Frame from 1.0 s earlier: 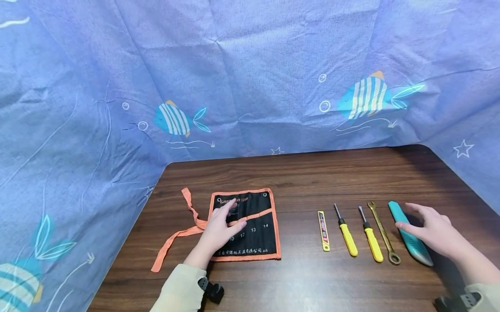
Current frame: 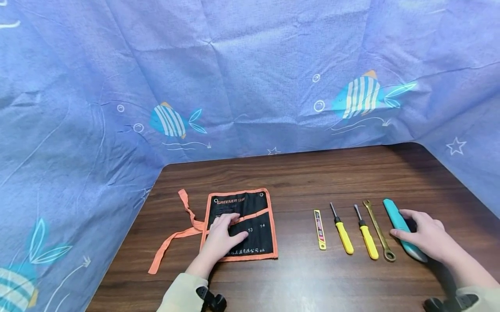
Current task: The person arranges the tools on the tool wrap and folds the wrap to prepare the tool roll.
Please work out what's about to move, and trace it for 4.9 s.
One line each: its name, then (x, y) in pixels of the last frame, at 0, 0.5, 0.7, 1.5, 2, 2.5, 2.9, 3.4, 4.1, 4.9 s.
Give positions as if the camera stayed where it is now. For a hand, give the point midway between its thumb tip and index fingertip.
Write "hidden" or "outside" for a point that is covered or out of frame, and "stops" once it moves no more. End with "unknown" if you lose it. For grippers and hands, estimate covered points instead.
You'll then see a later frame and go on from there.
left hand: (244, 225) (248, 228) (249, 228) (246, 228) (244, 231) (235, 232) (235, 232) (247, 234) (253, 238) (243, 241)

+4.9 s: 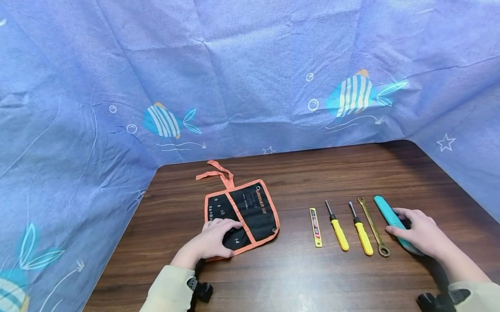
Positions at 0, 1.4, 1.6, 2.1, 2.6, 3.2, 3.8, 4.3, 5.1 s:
teal utility knife: (397, 225) (360, 206) (349, 206) (323, 213) (304, 220) (287, 231) (274, 234) (262, 235) (260, 236)
left hand: (239, 240) (248, 239) stops
right hand: (393, 219) (369, 213) (358, 212) (332, 218) (310, 224) (291, 234) (275, 237) (268, 239) (286, 235)

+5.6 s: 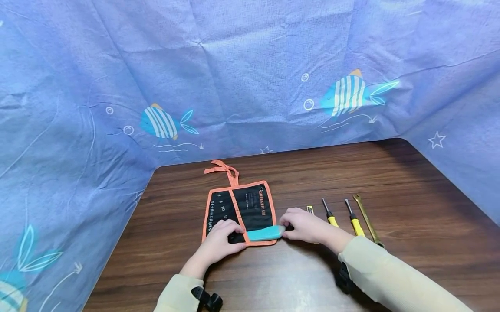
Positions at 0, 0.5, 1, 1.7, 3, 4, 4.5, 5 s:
teal utility knife: (256, 235) (247, 235) (239, 236) (235, 236) (253, 234) stops
right hand: (282, 233) (273, 235) (265, 236) (258, 236) (300, 223) (345, 213) (363, 218) (372, 228)

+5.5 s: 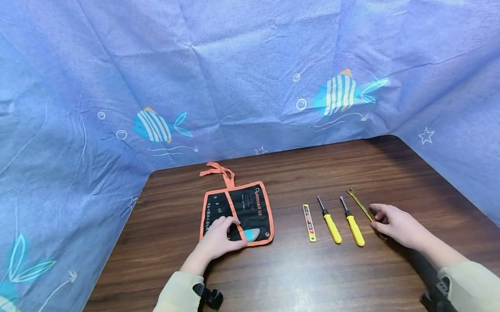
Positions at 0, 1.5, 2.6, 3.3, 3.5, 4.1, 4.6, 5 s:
gold combination wrench: (367, 214) (366, 212) (375, 204) (350, 199) (340, 200) (306, 208) (284, 215) (276, 219)
right hand: (373, 218) (378, 217) (379, 208) (356, 203) (345, 203) (310, 211) (286, 219) (277, 221)

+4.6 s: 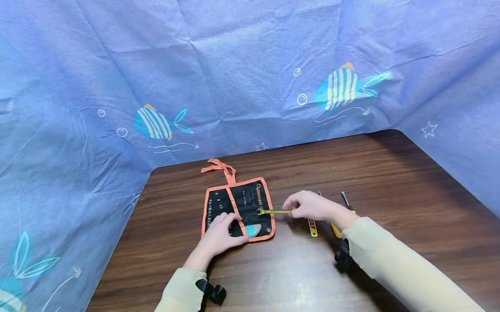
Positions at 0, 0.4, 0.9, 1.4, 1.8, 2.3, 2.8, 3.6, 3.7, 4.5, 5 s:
gold combination wrench: (285, 211) (277, 215) (264, 216) (256, 218) (257, 220) (258, 220) (256, 220) (244, 222) stops
right hand: (288, 215) (278, 217) (268, 217) (258, 220) (266, 221) (287, 220) (284, 220) (268, 221) (266, 222) (257, 221) (265, 213)

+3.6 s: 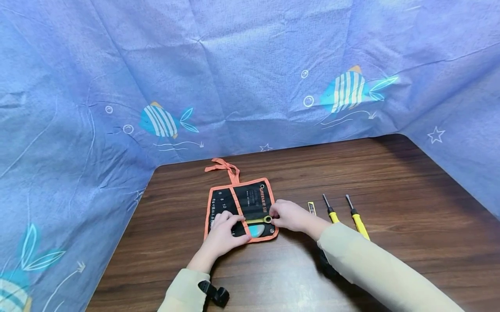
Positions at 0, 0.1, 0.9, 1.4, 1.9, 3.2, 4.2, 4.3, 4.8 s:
left hand: (248, 229) (248, 230) (249, 230) (248, 228) (245, 220) stops
right hand: (272, 222) (270, 223) (261, 222) (269, 213) (295, 202) (341, 203) (356, 220) stops

